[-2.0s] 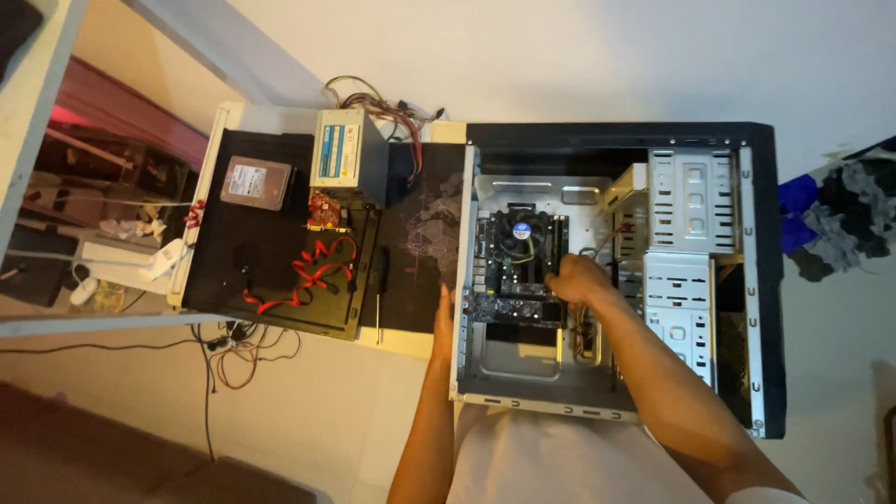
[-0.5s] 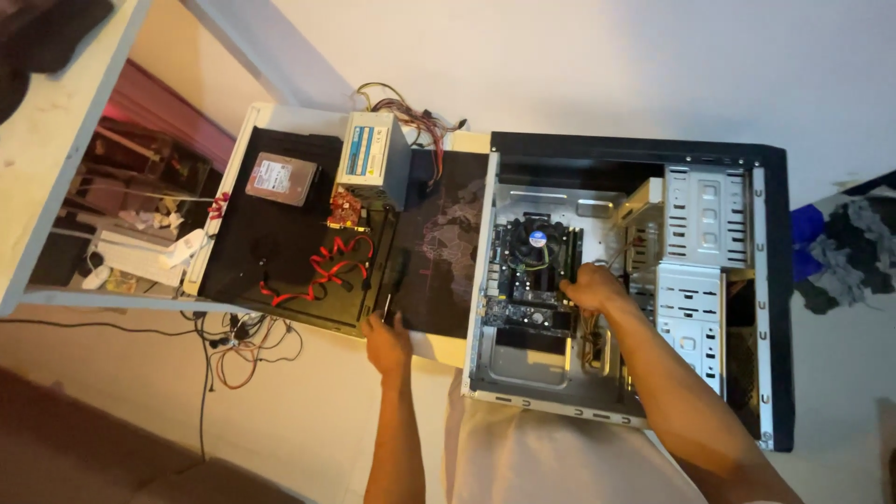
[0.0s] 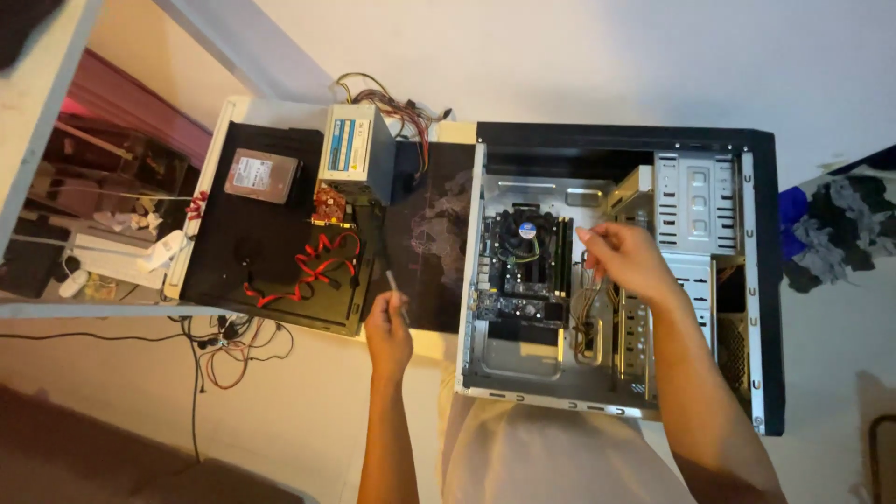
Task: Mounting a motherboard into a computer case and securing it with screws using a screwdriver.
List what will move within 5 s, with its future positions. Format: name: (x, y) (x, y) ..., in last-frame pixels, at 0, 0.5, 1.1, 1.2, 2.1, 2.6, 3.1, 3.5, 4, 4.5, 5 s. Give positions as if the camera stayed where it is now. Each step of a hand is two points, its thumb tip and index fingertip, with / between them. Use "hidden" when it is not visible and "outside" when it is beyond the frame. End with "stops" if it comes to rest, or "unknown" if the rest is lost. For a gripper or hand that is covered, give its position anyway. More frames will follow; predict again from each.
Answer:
black-handled screwdriver: (388, 269) (586, 278) (642, 279) (635, 280) (630, 280) (625, 277) (611, 281) (612, 286) (609, 280) (605, 282) (600, 283)
left hand: (393, 296)/(405, 300) (552, 315)/(543, 300) (486, 297)/(464, 264) (483, 298)/(464, 264) (368, 311)/(350, 294) (305, 285)/(302, 285) (251, 263)/(233, 258) (257, 270)/(254, 270) (256, 269)/(252, 270) (245, 265)/(244, 269) (348, 275)/(364, 284)
right hand: (585, 236)/(582, 247) (598, 237)/(590, 254) (679, 225)/(654, 247) (655, 227)/(641, 252) (653, 226)/(638, 252) (645, 226)/(640, 248) (637, 235)/(627, 253) (633, 236)/(624, 262) (627, 234)/(617, 259) (625, 232)/(617, 255) (616, 232)/(608, 257)

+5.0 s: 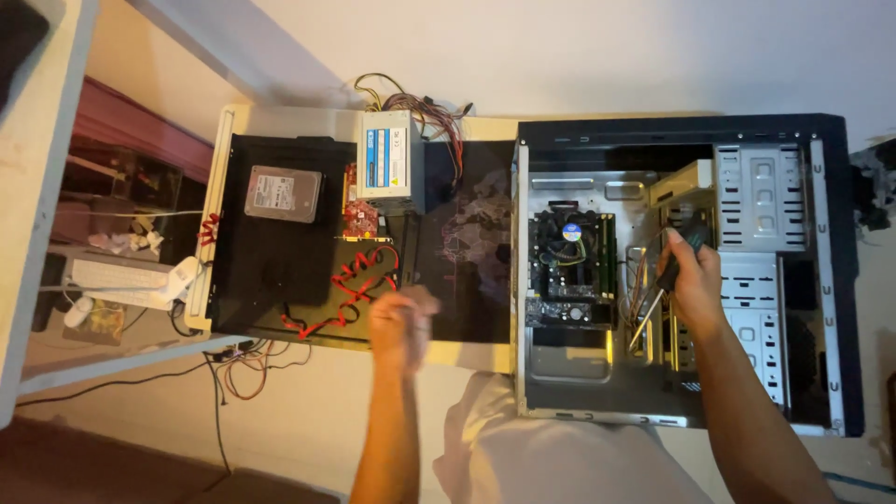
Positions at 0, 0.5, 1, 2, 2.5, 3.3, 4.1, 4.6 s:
black-handled screwdriver: (664, 288) (674, 309) (635, 322) (616, 314) (632, 301) (662, 312) (671, 292) (675, 198)
small metal screw: hidden (516, 331) (520, 331) (511, 305) (558, 315) (590, 316) (587, 280) hidden
left hand: (398, 303)/(413, 309) (497, 317)/(508, 318) (512, 324)/(522, 325) (502, 299)/(513, 299) (548, 316)/(562, 308) (588, 320)/(592, 308) (585, 311)/(577, 280) (589, 205)/(597, 190)
right hand: (672, 231)/(664, 257) (739, 269)/(700, 270) (690, 313)/(666, 304) (654, 321)/(647, 302) (693, 283)/(656, 287) (724, 296)/(685, 303) (744, 285)/(701, 289) (694, 184)/(699, 193)

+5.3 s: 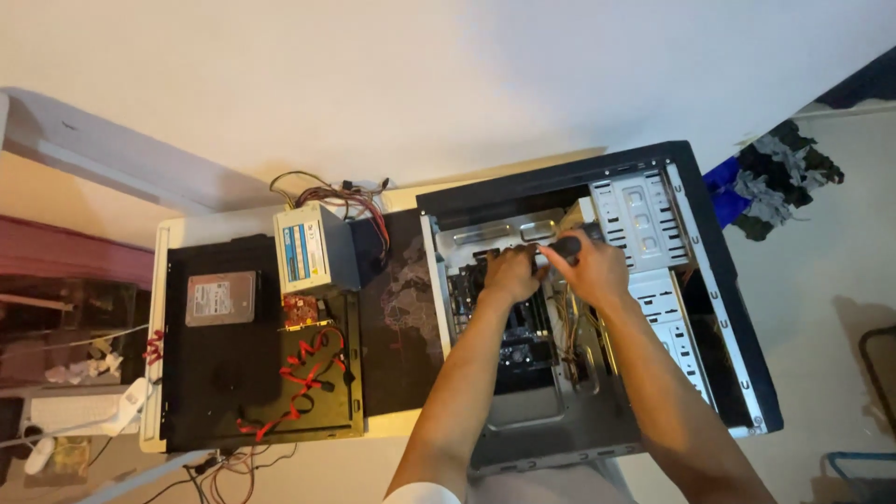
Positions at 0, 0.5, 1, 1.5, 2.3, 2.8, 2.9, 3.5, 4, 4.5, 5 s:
black-handled screwdriver: (554, 253) (553, 252) (556, 250) (568, 246) (571, 243) (574, 242) (575, 242) (561, 255) (555, 256) stops
left hand: (543, 269)/(539, 249) (537, 280)/(538, 247) (537, 275)/(533, 247) (529, 266)/(532, 258) (524, 263)/(533, 260) (526, 259)/(536, 244) (528, 257)/(537, 242) (542, 277)/(531, 240) stops
right hand: (544, 252)/(562, 240) (543, 258)/(560, 243) (545, 254)/(564, 242) (558, 245)/(575, 240) (565, 238)/(579, 237) (569, 233)/(583, 234) (570, 234)/(585, 234) (548, 253)/(565, 244) (543, 257)/(560, 246) stops

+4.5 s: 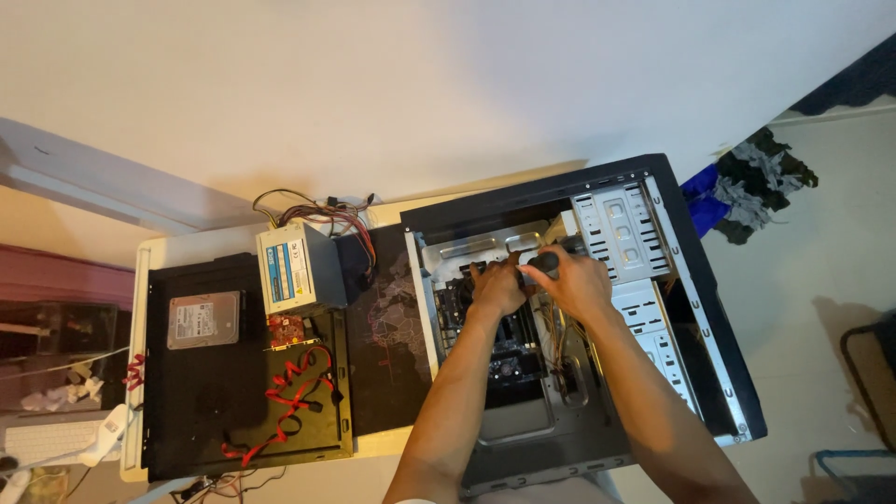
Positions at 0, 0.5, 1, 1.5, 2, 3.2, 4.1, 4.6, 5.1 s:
left hand: (524, 292)/(518, 255) (525, 291)/(517, 253) (527, 291)/(518, 255) (521, 293)/(518, 254) (519, 293)/(518, 255) (520, 292)/(516, 255) (520, 294)/(510, 255) (521, 297)/(511, 247) (512, 258)/(508, 254)

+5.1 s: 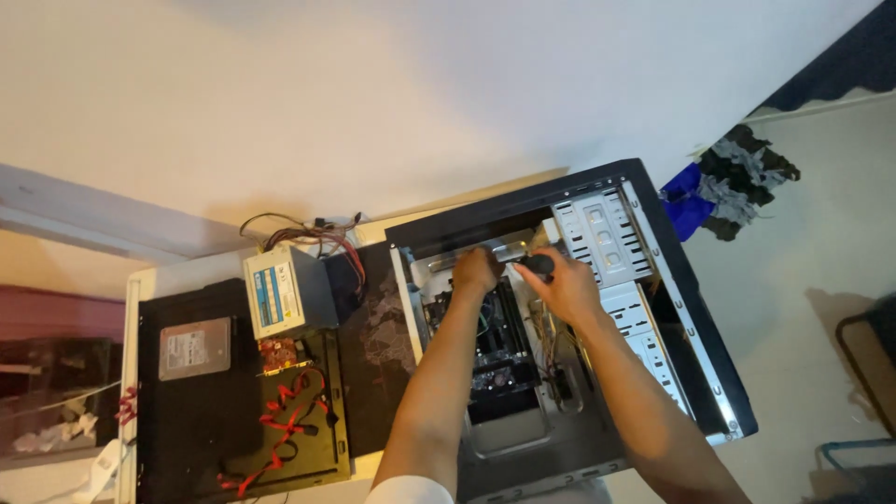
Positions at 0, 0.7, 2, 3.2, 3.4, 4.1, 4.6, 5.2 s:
black-handled screwdriver: (526, 262) (526, 265) (549, 252) (544, 249) (543, 248) (548, 245) (552, 244) (546, 248)
left hand: (499, 268)/(495, 264) (492, 268)/(491, 268) (503, 225)/(499, 224) (498, 224)/(501, 227) (496, 224)/(500, 229) (499, 225)/(499, 233) (495, 223)/(502, 233) (485, 243)/(483, 239)
right hand: (517, 273)/(532, 258) (516, 272)/(531, 258) (545, 253)/(558, 244) (539, 255)/(554, 246) (538, 254)/(552, 242) (547, 248)/(568, 241) (553, 243)/(575, 244) (549, 249)/(571, 243)

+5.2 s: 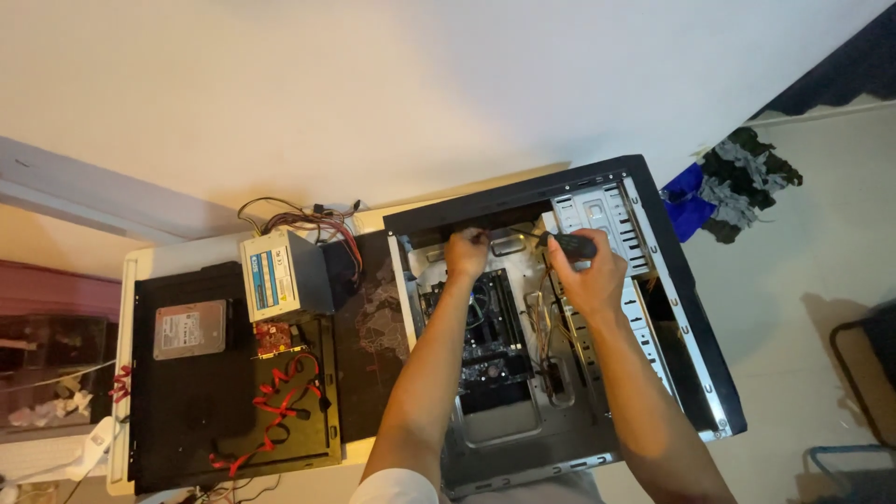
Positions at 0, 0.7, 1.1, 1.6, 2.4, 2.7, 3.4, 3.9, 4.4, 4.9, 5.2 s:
black-handled screwdriver: (547, 241) (557, 239) (556, 240) (561, 246) (553, 245) (563, 239) (568, 233) (561, 241) (548, 248) (546, 250) (559, 243)
left hand: (486, 235)/(484, 231) (486, 255)/(486, 255) (496, 247)/(499, 245) (501, 222)/(507, 220) (494, 218)/(501, 223) (496, 220)/(502, 220) (492, 217)/(502, 214) (495, 227)/(495, 232) (485, 253)/(480, 246) (486, 257)/(486, 260) (483, 261)/(482, 266)
right hand: (550, 243)/(573, 237) (555, 240)/(577, 237) (555, 243)/(578, 237) (571, 243)/(588, 244) (557, 247)/(575, 245) (574, 235)/(585, 245) (590, 227)/(596, 242) (569, 232)/(584, 247) (555, 245)/(575, 240) (551, 249)/(570, 243) (573, 240)/(588, 234)

